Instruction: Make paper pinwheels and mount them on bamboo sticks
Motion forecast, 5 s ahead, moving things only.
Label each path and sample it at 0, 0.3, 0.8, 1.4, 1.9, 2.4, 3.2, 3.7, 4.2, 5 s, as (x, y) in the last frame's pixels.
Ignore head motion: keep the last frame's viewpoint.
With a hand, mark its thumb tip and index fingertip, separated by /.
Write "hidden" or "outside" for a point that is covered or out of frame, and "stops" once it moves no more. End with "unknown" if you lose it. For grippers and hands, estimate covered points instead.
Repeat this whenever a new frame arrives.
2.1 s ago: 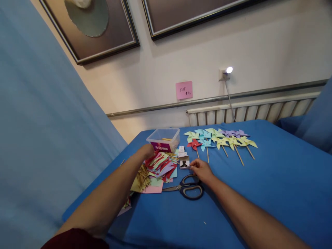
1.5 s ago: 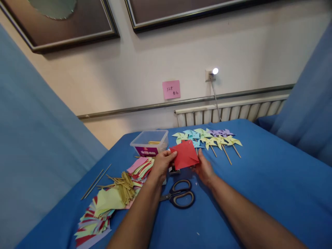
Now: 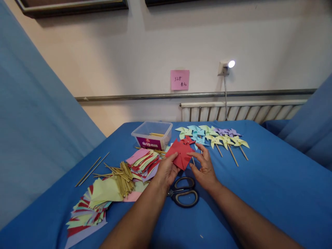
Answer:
red paper pinwheel sheet: (181, 154) (183, 154) (187, 158) (186, 157) (187, 157) (188, 157) (187, 157) (192, 163) (197, 156) (195, 159)
left hand: (179, 153)/(180, 149) (183, 154)/(185, 151) (192, 162)/(191, 156) (189, 158)/(189, 156) (189, 162)/(191, 157) (193, 165)/(193, 158) (194, 163)/(192, 159) (193, 168)/(194, 164) (194, 159)/(191, 159) (195, 160)/(192, 162)
right hand: (192, 163)/(188, 155) (190, 160)/(188, 163) (192, 158)/(195, 163) (191, 161)/(192, 165) (191, 160)/(192, 164) (191, 160)/(193, 165) (190, 161)/(193, 166) (192, 162)/(193, 156) (197, 155)/(197, 152) (196, 157)/(195, 153)

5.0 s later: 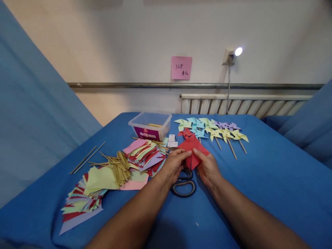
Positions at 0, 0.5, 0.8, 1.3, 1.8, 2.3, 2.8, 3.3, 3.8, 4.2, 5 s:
red paper pinwheel sheet: (192, 151) (189, 150) (185, 147) (184, 146) (185, 148) (186, 148) (186, 148) (186, 149) (188, 150) (191, 156) (191, 152)
left hand: (193, 152)/(189, 154) (190, 152)/(187, 155) (186, 149)/(183, 150) (184, 149)/(183, 148) (189, 151)/(187, 150) (190, 151)/(187, 151) (190, 152)/(187, 152) (190, 151)/(187, 153) (189, 154)/(184, 155) (188, 159)/(186, 160) (192, 153)/(190, 150)
right hand: (193, 149)/(193, 145) (193, 150)/(194, 147) (197, 150)/(201, 141) (187, 156)/(187, 157) (193, 151)/(194, 155) (193, 152)/(193, 156) (193, 152)/(193, 156) (193, 152)/(193, 156) (194, 147)/(198, 142) (187, 155)/(190, 149) (192, 150)/(193, 147)

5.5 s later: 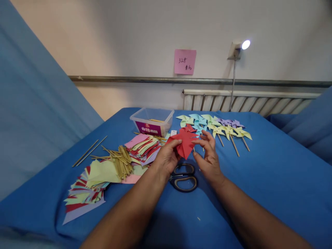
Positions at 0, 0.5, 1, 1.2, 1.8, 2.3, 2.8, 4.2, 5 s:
red paper pinwheel sheet: (184, 142) (187, 145) (188, 147) (189, 147) (190, 149) (190, 149) (190, 150) (192, 158) (192, 149)
left hand: (183, 141)/(181, 137) (187, 144)/(186, 140) (191, 146)/(188, 144) (193, 147)/(190, 144) (195, 148)/(192, 145) (195, 149)/(193, 146) (196, 149)/(194, 147) (191, 159)/(186, 160) (195, 148)/(193, 151)
right hand: (194, 152)/(192, 144) (196, 153)/(188, 148) (193, 150)/(195, 153) (194, 149)/(198, 153) (194, 150)/(198, 155) (194, 152)/(199, 156) (194, 152)/(199, 156) (191, 157)/(193, 151) (195, 146)/(199, 144)

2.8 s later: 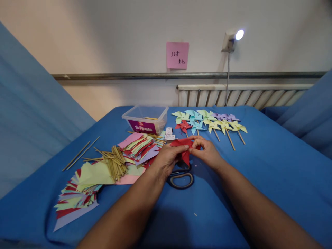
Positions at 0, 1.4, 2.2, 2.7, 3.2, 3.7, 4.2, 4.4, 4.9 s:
red paper pinwheel sheet: (185, 147) (187, 155) (187, 146) (180, 142) (182, 143) stops
left hand: (190, 146)/(188, 144) (186, 157)/(181, 158) (190, 145)/(188, 149) (179, 139)/(178, 137) (185, 143)/(182, 141) (186, 143)/(184, 143) stops
right hand: (189, 149)/(194, 153) (186, 155)/(188, 148) (189, 143)/(194, 141) (188, 152)/(185, 142) (188, 146)/(188, 150) stops

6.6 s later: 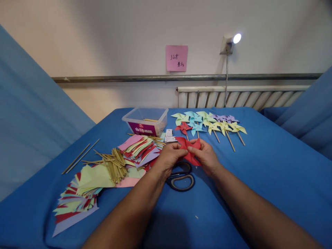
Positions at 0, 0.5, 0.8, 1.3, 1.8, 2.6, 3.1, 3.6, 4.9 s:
red paper pinwheel sheet: (188, 149) (188, 150) (188, 149) (187, 151) (183, 149) (189, 153) (186, 149) (183, 145) (165, 136)
right hand: (188, 146)/(191, 143) (191, 142)/(191, 143) (188, 147)/(189, 143) (187, 148)/(191, 145) (197, 140)/(198, 142) (204, 138)/(207, 136) unknown

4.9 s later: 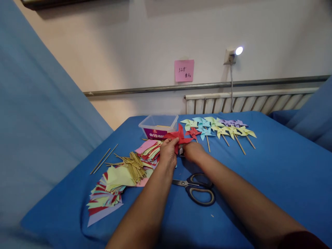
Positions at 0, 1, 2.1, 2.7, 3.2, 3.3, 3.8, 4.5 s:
red paper pinwheel sheet: (178, 138) (179, 139) (179, 139) (184, 140) (186, 141) (186, 141) (186, 141) (189, 141)
left hand: (180, 138)/(176, 140) (181, 138)/(177, 140) (181, 138)/(177, 139) (186, 140)/(181, 142) (188, 141)/(183, 143) (188, 141)/(184, 143) (188, 141)/(183, 144) (189, 142)/(186, 144)
right hand: (186, 152)/(182, 151) (187, 151)/(186, 153) (186, 149)/(186, 152) (203, 158)/(202, 160) (204, 157)/(203, 160) (204, 157)/(203, 160) (204, 158)/(204, 160) (208, 150)/(205, 150)

